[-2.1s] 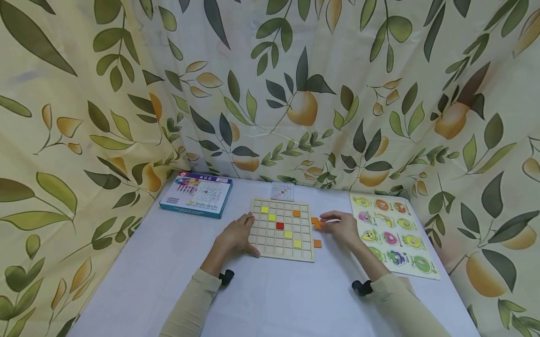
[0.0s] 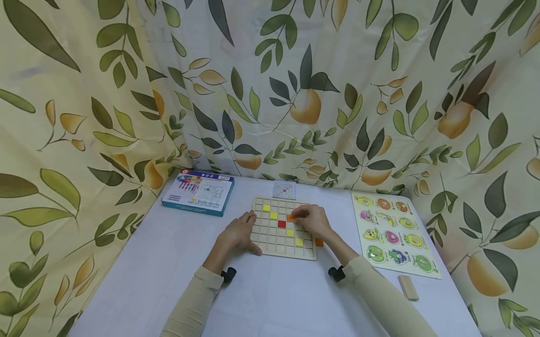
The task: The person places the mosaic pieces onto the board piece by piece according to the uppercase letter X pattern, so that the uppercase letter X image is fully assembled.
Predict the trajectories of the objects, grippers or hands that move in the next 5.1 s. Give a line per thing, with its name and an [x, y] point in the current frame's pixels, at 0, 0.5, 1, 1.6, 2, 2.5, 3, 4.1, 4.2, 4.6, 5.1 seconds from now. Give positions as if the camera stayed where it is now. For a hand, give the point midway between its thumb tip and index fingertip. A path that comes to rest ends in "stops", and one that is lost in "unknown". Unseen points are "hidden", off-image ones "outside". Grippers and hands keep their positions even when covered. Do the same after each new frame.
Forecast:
orange square tile: [320, 242] [320, 242] [320, 242] [320, 241] [322, 240] [314, 233] [300, 228] [279, 227] [277, 228] [273, 229] [273, 231]
right hand: [302, 217] [316, 224] [326, 236] [329, 241] [331, 237] [325, 228] [311, 222] [289, 222] [288, 222] [284, 225] [283, 227]

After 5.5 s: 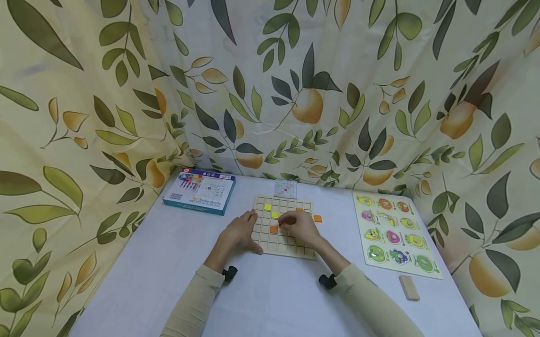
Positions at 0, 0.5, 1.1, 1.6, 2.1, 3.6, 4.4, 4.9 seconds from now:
orange square tile: [317, 218] [317, 218] [318, 219] [318, 219] [319, 219] [285, 224] [268, 234] [264, 235]
right hand: [289, 223] [312, 215] [329, 214] [327, 216] [331, 216] [297, 220] [280, 229] [276, 230]

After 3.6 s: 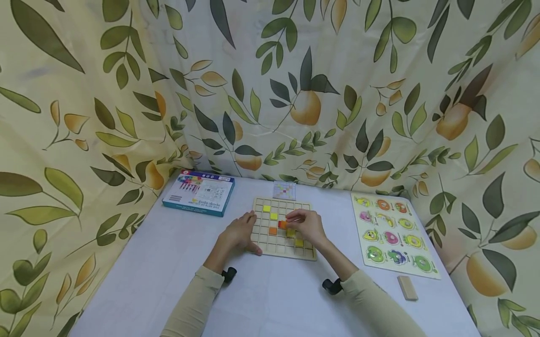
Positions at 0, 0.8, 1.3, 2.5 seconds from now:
orange square tile: [284, 225] [267, 235] stops
right hand: [296, 221] [279, 230] [275, 231] [283, 234]

